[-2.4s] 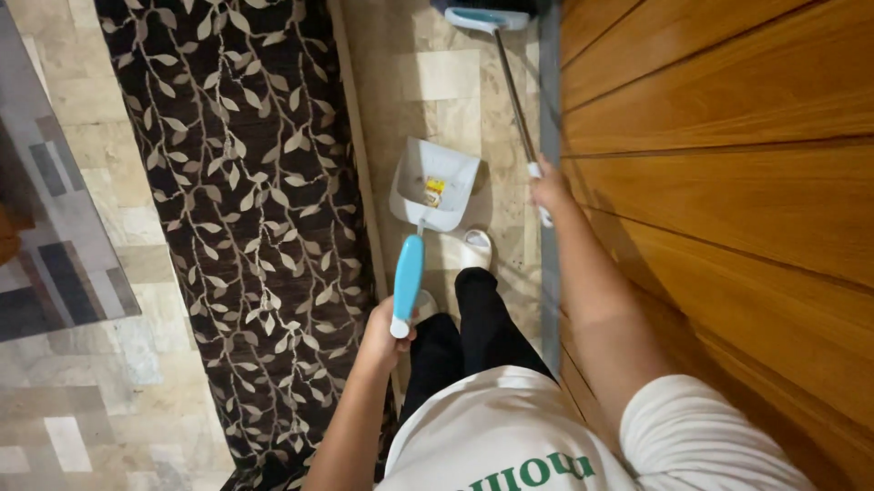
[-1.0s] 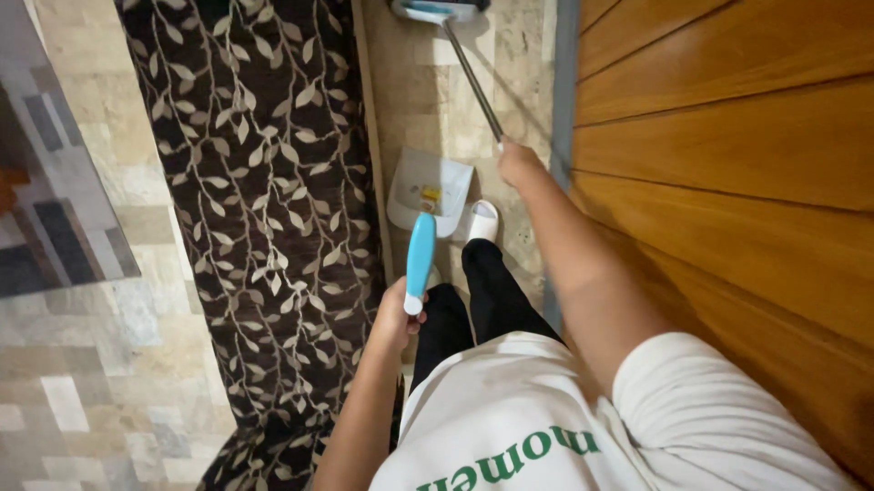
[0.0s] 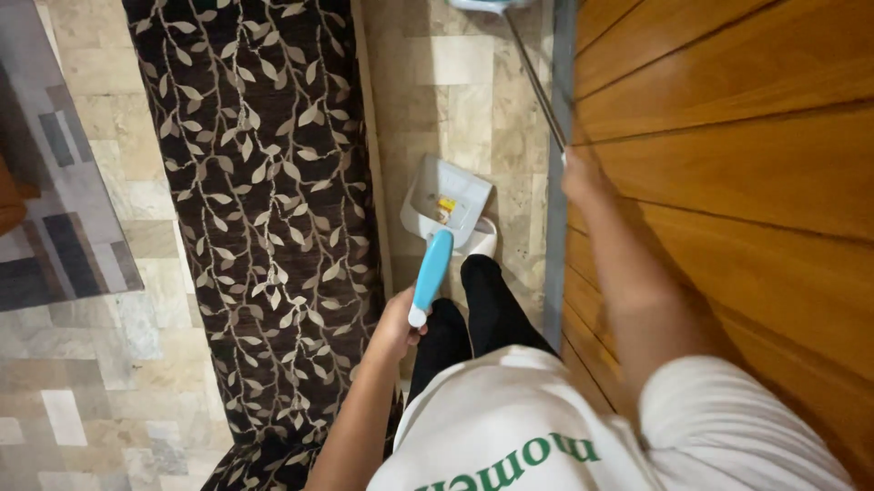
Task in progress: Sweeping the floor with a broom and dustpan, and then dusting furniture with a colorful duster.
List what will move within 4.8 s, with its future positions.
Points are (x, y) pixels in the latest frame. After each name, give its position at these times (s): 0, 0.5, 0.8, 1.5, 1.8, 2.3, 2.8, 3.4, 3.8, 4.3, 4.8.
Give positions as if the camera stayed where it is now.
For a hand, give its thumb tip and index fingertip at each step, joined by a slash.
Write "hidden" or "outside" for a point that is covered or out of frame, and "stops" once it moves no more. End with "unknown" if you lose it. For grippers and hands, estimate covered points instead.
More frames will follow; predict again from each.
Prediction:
blue and white broom with metal shaft: (533, 79) (536, 179) (542, 208) (468, 142) (500, 237) (545, 186) (555, 173) (545, 264) (544, 166) (502, 207) (511, 303)
white dustpan with long blue-grip handle: (442, 221) (449, 231) (446, 241) (428, 249) (429, 274) (435, 299) (451, 289) (442, 326) (432, 326) (435, 317) (431, 367)
left hand: (421, 288)/(427, 300) (427, 292)/(433, 307) (416, 297)/(420, 311) (405, 325)/(411, 338) (401, 331)/(407, 346) (398, 353)/(404, 370) (425, 362)/(431, 374) (413, 390)/(418, 400) (408, 402)/(414, 410) (413, 402)/(420, 407) (404, 427)/(406, 433)
right hand: (574, 167)/(567, 156) (570, 283)/(562, 281) (576, 319)/(575, 307) (506, 230)/(502, 209) (550, 314)/(565, 332) (588, 278)/(586, 263) (590, 269)/(585, 261) (588, 377)/(583, 372) (570, 230)/(568, 214) (547, 288)/(546, 271) (561, 403)/(559, 401)

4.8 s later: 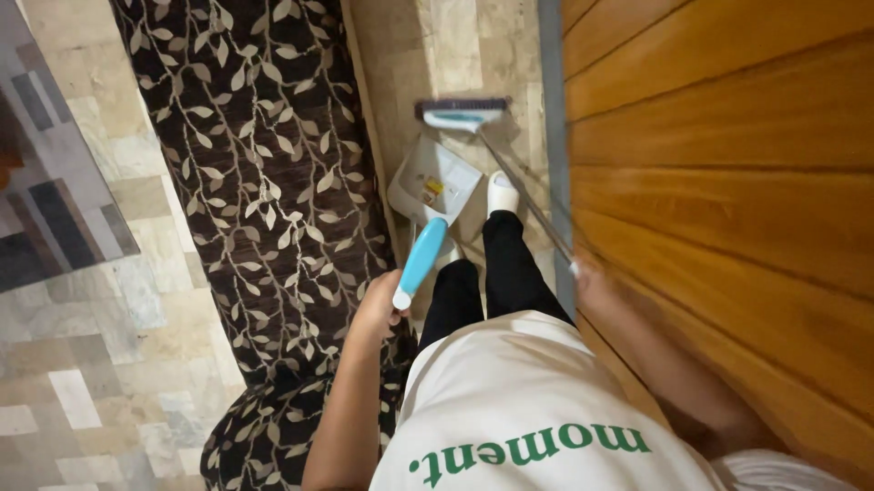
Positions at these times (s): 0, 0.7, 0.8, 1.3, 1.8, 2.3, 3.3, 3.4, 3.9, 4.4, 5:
blue and white broom with metal shaft: (512, 177) (555, 80) (554, 96) (550, 233) (556, 204) (501, 96) (524, 282) (532, 269) (550, 224) (539, 321) (545, 353)
white dustpan with long blue-grip handle: (430, 207) (467, 211) (467, 213) (460, 252) (440, 287) (436, 254) (452, 311) (458, 319) (486, 316) (487, 325) (460, 343)
left hand: (407, 273)/(411, 284) (446, 277)/(456, 292) (445, 279)/(455, 292) (432, 311)/(439, 323) (418, 359)/(426, 369) (424, 342)/(430, 348) (421, 359)/(426, 370) (426, 362)/(434, 372) (453, 365)/(461, 371) (452, 364)/(458, 364) (431, 379)/(438, 385)
right hand: (576, 272)/(573, 274) (592, 151)/(587, 134) (591, 182)/(589, 177) (587, 320)/(587, 329) (596, 299)/(593, 283) (522, 147)/(522, 128) (589, 366)/(584, 358) (600, 369)/(594, 359) (570, 302)/(573, 281) (571, 406)/(570, 380) (605, 424)/(597, 402)

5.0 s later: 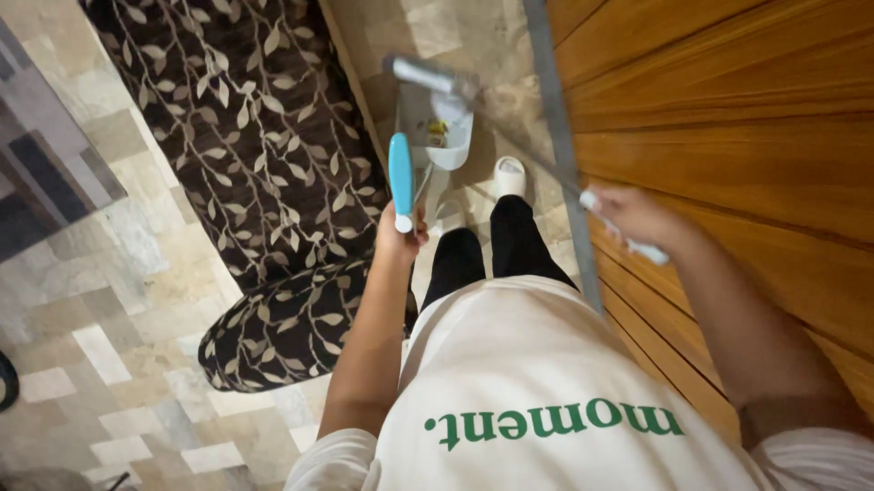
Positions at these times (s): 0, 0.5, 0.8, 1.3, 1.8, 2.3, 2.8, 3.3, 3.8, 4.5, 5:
blue and white broom with metal shaft: (523, 145) (521, 44) (496, 106) (494, 172) (547, 90) (513, 133) (522, 194) (530, 79) (470, 12) (502, 168) (545, 95)
white dustpan with long blue-grip handle: (426, 147) (418, 160) (424, 159) (422, 156) (468, 145) (473, 155) (461, 171) (436, 179) (425, 157) (427, 170) (446, 167)
left hand: (401, 195)/(411, 202) (405, 210)/(414, 219) (413, 208)/(421, 219) (394, 183)/(401, 195) (443, 199)/(446, 213) (448, 199)/(452, 213) (435, 213)/(440, 220) (413, 230)/(422, 238) (417, 224)/(434, 233) (416, 230)/(429, 239) (432, 227)/(435, 242)
right hand: (600, 204)/(591, 191) (526, 97)/(544, 70) (525, 204)/(530, 171) (564, 262)/(555, 233) (584, 190)/(587, 159) (531, 231)/(543, 204) (591, 278)/(581, 250) (575, 163)/(573, 131) (493, 79)/(492, 58) (589, 262)/(574, 236) (605, 173)/(598, 144)

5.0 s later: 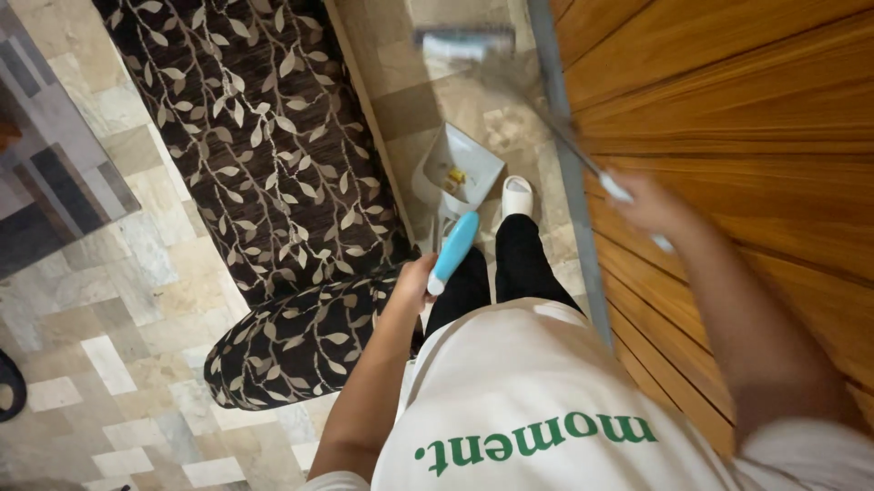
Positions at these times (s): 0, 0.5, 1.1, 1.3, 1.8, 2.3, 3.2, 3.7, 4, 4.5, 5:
blue and white broom with metal shaft: (553, 125) (528, 95) (523, 224) (533, 250) (559, 190) (559, 221) (563, 386) (556, 289) (551, 361) (589, 413) (592, 378)
white dustpan with long blue-grip handle: (455, 194) (473, 192) (470, 207) (472, 215) (504, 251) (521, 288) (486, 340) (494, 354) (499, 355) (514, 373) (532, 376)
left hand: (440, 252)/(443, 267) (466, 254)/(471, 268) (453, 255)/(461, 264) (451, 254)/(460, 264) (483, 294)/(488, 307) (496, 315)/(503, 325) (446, 367)/(449, 371) (454, 386)/(460, 384) (453, 391)/(460, 395) (474, 409)/(479, 413) (490, 404)/(495, 408)
right hand: (613, 203)/(606, 173) (559, 182)/(563, 153) (574, 320)/(568, 293) (588, 336)/(581, 309) (598, 276)/(593, 249) (590, 305)/(591, 281) (609, 476)/(610, 446) (568, 357)/(574, 337) (565, 444)/(570, 417) outside/(619, 470) (615, 448)/(616, 425)

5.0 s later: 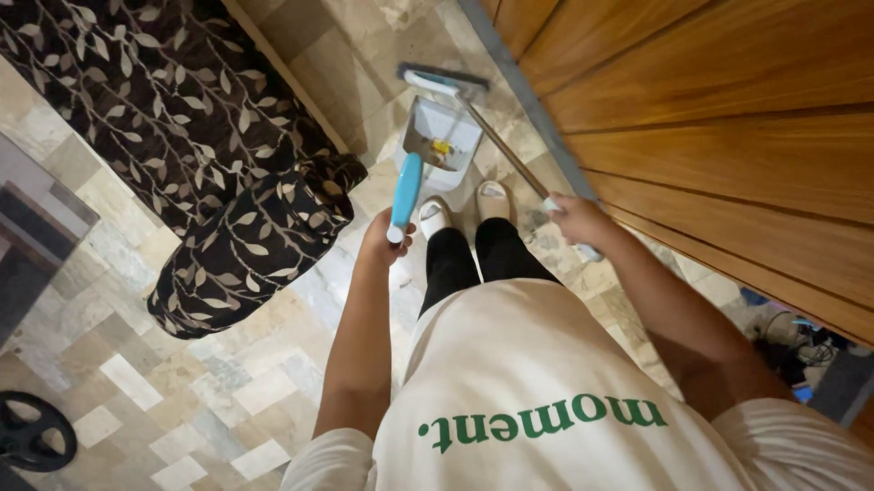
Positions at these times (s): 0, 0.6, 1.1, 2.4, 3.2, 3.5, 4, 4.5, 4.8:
blue and white broom with metal shaft: (503, 147) (508, 143) (502, 153) (465, 249) (496, 255) (472, 275) (444, 162) (416, 40) (389, 23)
white dustpan with long blue-grip handle: (430, 161) (432, 160) (434, 163) (410, 219) (419, 223) (408, 229) (387, 203) (381, 155) (366, 136)
left hand: (395, 207)/(405, 213) (394, 204)/(405, 208) (397, 207)/(409, 211) (377, 271)/(388, 274) (379, 270)/(382, 283) (359, 282)/(364, 293) (351, 280)/(366, 284) (352, 203)/(372, 202) (341, 173)/(364, 170)
right hand: (552, 213)/(552, 195) (559, 207)/(561, 192) (527, 228)/(534, 205) (517, 303)/(515, 282) (528, 321)/(529, 301) (538, 328)/(536, 307) (508, 230)/(509, 207) (491, 96)/(493, 72) (462, 57)/(465, 42)

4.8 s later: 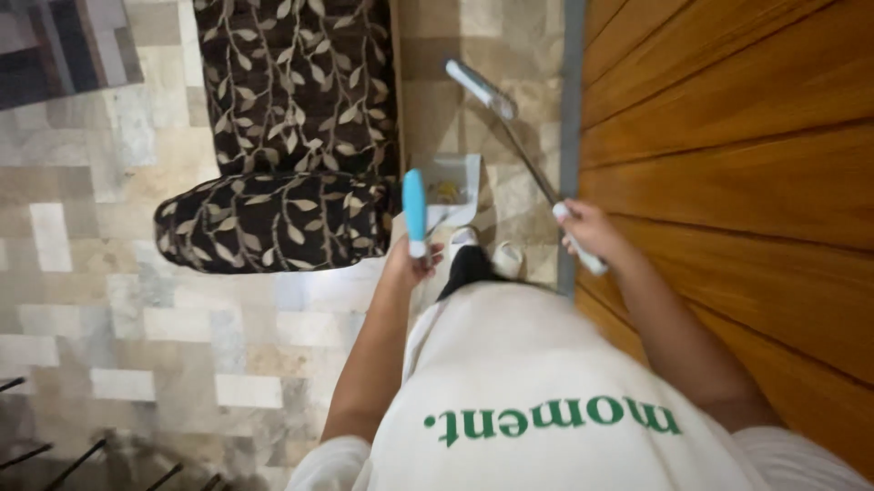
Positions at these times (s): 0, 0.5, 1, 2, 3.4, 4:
blue and white broom with metal shaft: (524, 155) (482, 80) outside outside outside outside
left hand: (411, 229)/(429, 237) (420, 141)/(423, 151) outside/(498, 5) outside outside outside
right hand: (562, 218)/(568, 205) (526, 125)/(530, 122) outside/(536, 0) outside outside outside

